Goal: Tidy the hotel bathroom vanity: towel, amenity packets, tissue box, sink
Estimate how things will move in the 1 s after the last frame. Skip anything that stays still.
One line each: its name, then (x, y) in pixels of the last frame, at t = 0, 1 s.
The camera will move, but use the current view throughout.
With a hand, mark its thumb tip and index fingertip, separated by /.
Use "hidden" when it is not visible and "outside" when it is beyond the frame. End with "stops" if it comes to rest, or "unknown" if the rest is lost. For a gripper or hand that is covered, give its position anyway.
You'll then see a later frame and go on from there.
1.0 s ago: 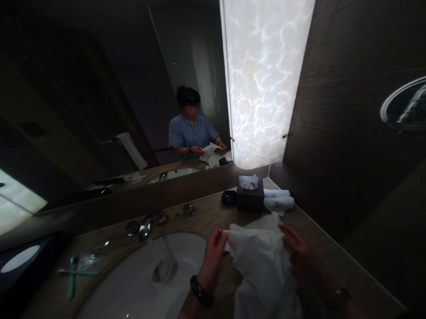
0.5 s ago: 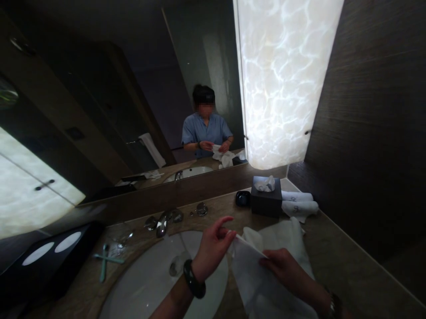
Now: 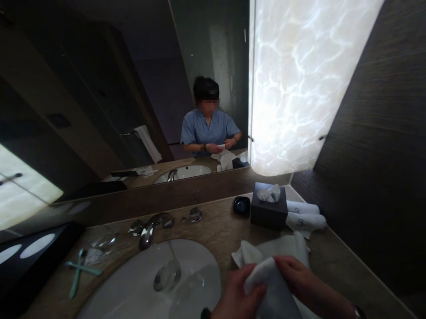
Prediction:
white tissue sheet: (268, 282) (266, 196)
left hand: (265, 293)/(267, 276) (250, 206)/(252, 198)
right hand: (272, 257)/(273, 281) (259, 190)/(265, 195)

